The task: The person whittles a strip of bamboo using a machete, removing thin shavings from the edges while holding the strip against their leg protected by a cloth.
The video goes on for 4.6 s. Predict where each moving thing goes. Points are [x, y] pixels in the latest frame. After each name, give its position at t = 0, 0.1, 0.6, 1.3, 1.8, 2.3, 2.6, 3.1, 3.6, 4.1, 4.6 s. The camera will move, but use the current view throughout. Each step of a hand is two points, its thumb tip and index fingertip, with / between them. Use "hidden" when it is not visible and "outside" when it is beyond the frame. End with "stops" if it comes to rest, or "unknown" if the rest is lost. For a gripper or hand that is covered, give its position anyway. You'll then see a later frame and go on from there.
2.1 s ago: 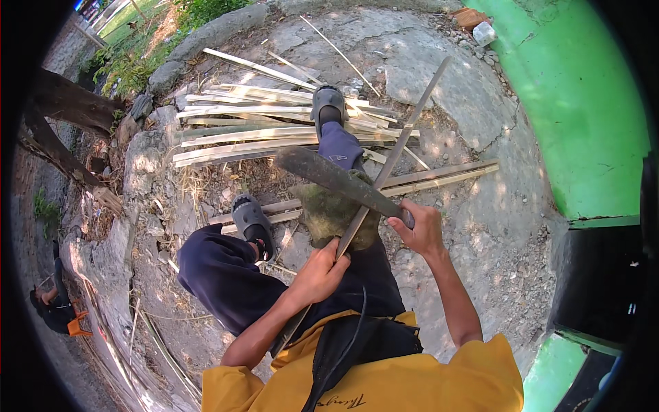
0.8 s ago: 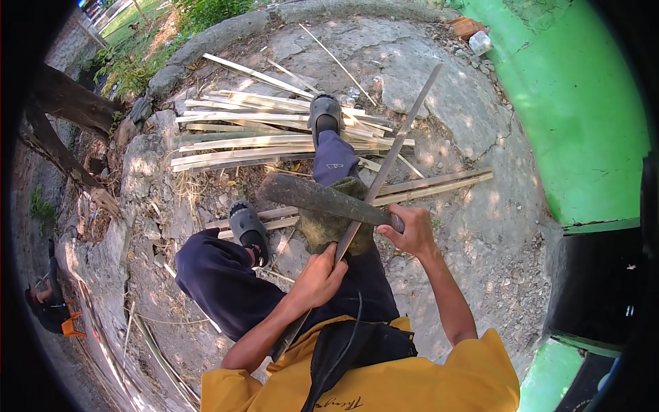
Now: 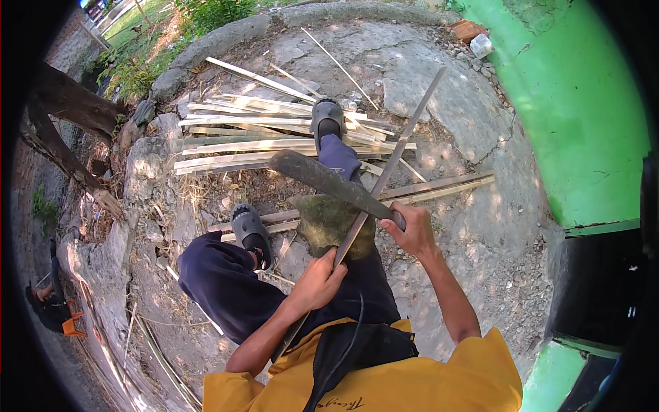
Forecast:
dark steel machete: [340, 187] [323, 224] [329, 212] [353, 171] [347, 183] [358, 164] [373, 143] [366, 153] [394, 116] [366, 165] [369, 163]
long bamboo strip: [370, 203] [370, 207] [370, 207] [366, 207] [367, 207] [365, 211] [364, 211] [363, 212] [365, 216] [357, 222] [361, 221]
left hand: [344, 262]/[338, 262] [344, 261]/[338, 261] [345, 261]/[341, 264] [343, 263]/[337, 265] [343, 266]/[338, 264] [341, 265]/[336, 263] [342, 268]/[336, 264] [342, 266]/[337, 261] [345, 266]/[336, 265] [350, 239]/[350, 256] [341, 225]/[362, 260]
right hand: [378, 221]/[393, 213] [372, 238]/[389, 225] [374, 233]/[389, 223] [387, 203]/[399, 197] [385, 210]/[395, 203] [392, 196]/[400, 191] [399, 177]/[407, 178] [396, 184]/[403, 179] [414, 149]/[417, 153] [394, 212]/[400, 210] [378, 225]/[393, 224]

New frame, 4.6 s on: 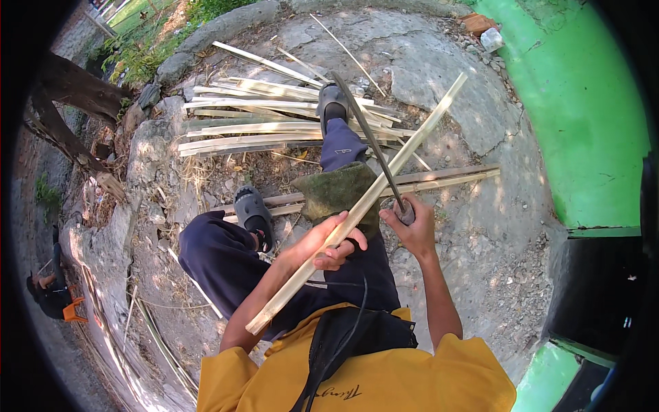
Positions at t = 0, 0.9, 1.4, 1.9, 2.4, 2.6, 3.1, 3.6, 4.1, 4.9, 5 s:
dark steel machete: [374, 146] [336, 161] [335, 176] [332, 204] [324, 195] [320, 204] [320, 211] [312, 212] [329, 172] [315, 200] [321, 189]
long bamboo strip: [364, 204] [362, 207] [362, 213] [356, 225] [355, 190] [354, 194] [362, 187] [372, 173] stops
left hand: [343, 207]/[363, 244] [342, 208]/[349, 245] [357, 234]/[362, 246] [350, 267]/[350, 264] [352, 228]/[348, 228] [349, 245]/[341, 231] [327, 244]/[320, 260] [333, 229]/[333, 249] stops
right hand: [381, 209]/[396, 209] [360, 217]/[381, 200] [366, 229]/[384, 215] [373, 245]/[386, 232] [367, 237]/[382, 226] [365, 239]/[380, 227] [365, 243]/[382, 231] [359, 242]/[380, 231] [369, 210]/[387, 204] [365, 226]/[383, 217] [366, 222]/[383, 213]

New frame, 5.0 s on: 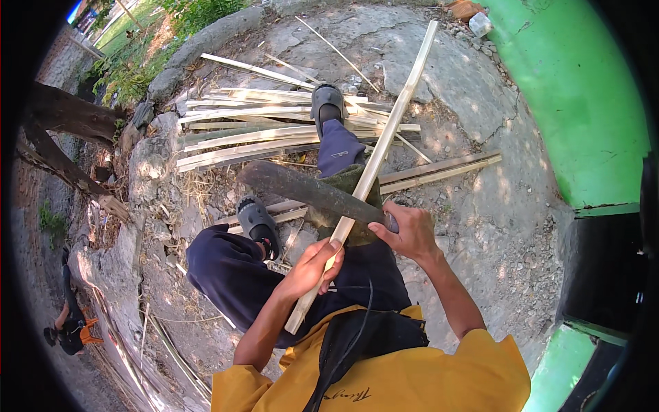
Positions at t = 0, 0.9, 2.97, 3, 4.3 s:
dark steel machete: [321, 196] [343, 156] [318, 234] stops
long bamboo strip: [370, 173] [367, 182] [375, 191] stops
left hand: [336, 237]/[337, 259] [337, 247]/[337, 267] [347, 252]/[341, 250] stops
right hand: [368, 225]/[386, 214] [379, 195]/[394, 191] [369, 253]/[389, 235] stops

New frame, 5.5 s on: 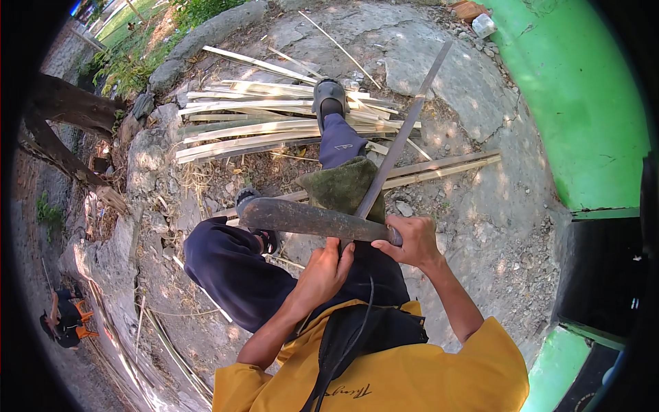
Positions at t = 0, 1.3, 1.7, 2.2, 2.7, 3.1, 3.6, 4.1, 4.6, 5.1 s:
dark steel machete: [320, 221] [332, 192] [325, 205] [325, 204] [323, 204] [318, 230] [326, 206] [337, 182] [327, 204] [321, 216]
right hand: [371, 241]/[391, 226] [378, 223]/[394, 214] [377, 223]/[392, 210] [375, 225]/[389, 213] [373, 228]/[391, 213] [371, 246]/[389, 228] [375, 231]/[390, 220] [382, 214]/[397, 206] [377, 224]/[395, 210] [373, 233]/[392, 217]

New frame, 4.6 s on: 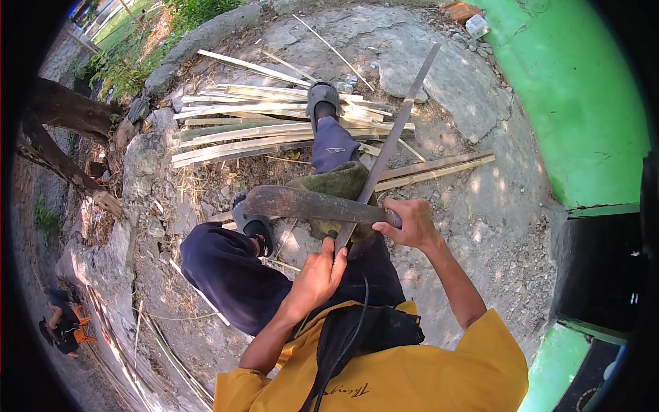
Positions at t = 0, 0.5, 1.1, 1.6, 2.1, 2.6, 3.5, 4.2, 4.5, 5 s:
dark steel machete: [321, 206] [316, 218] [314, 222] [310, 229] [314, 223] [317, 211] [320, 206] [352, 150] [332, 184] [341, 170]
right hand: [371, 225]/[389, 211] [367, 234]/[386, 219] [366, 238]/[385, 222] [363, 244]/[382, 227] [365, 240]/[383, 224] [367, 232]/[385, 218] [370, 225]/[388, 212] [387, 185]/[397, 181] [380, 206]/[393, 194] [385, 189]/[395, 183]

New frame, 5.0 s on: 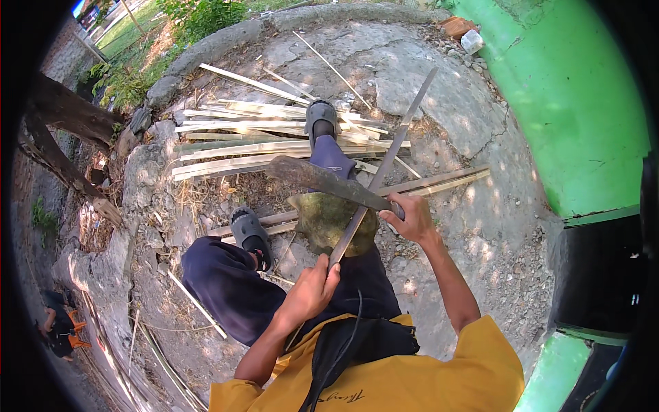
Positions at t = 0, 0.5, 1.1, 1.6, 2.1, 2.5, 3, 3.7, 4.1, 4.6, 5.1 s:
dark steel machete: [338, 186] [363, 154] [334, 211] [314, 209] [306, 222] [319, 221] [315, 237] [334, 210] [324, 221] [327, 220] [358, 178]
long bamboo strip: [364, 206] [363, 208] [369, 205] [364, 218] [367, 217] [368, 219] [374, 212] stops
left hand: [338, 265]/[326, 267] [337, 266]/[326, 269] [332, 272]/[318, 264] [314, 284]/[300, 276] [337, 258]/[327, 240] [349, 254]/[337, 248] [350, 255]/[347, 247] [352, 252]/[340, 249] [352, 252]/[341, 246] [352, 250]/[343, 244] [348, 252]/[337, 249]
right hand: [380, 205]/[390, 199] [393, 188]/[401, 185] [373, 236]/[392, 223] [355, 238]/[378, 223] [352, 243]/[373, 228] [361, 251]/[383, 234] [360, 258]/[380, 244] [371, 240]/[391, 233] [367, 248]/[384, 237] [370, 243]/[390, 233] [389, 214]/[403, 212]

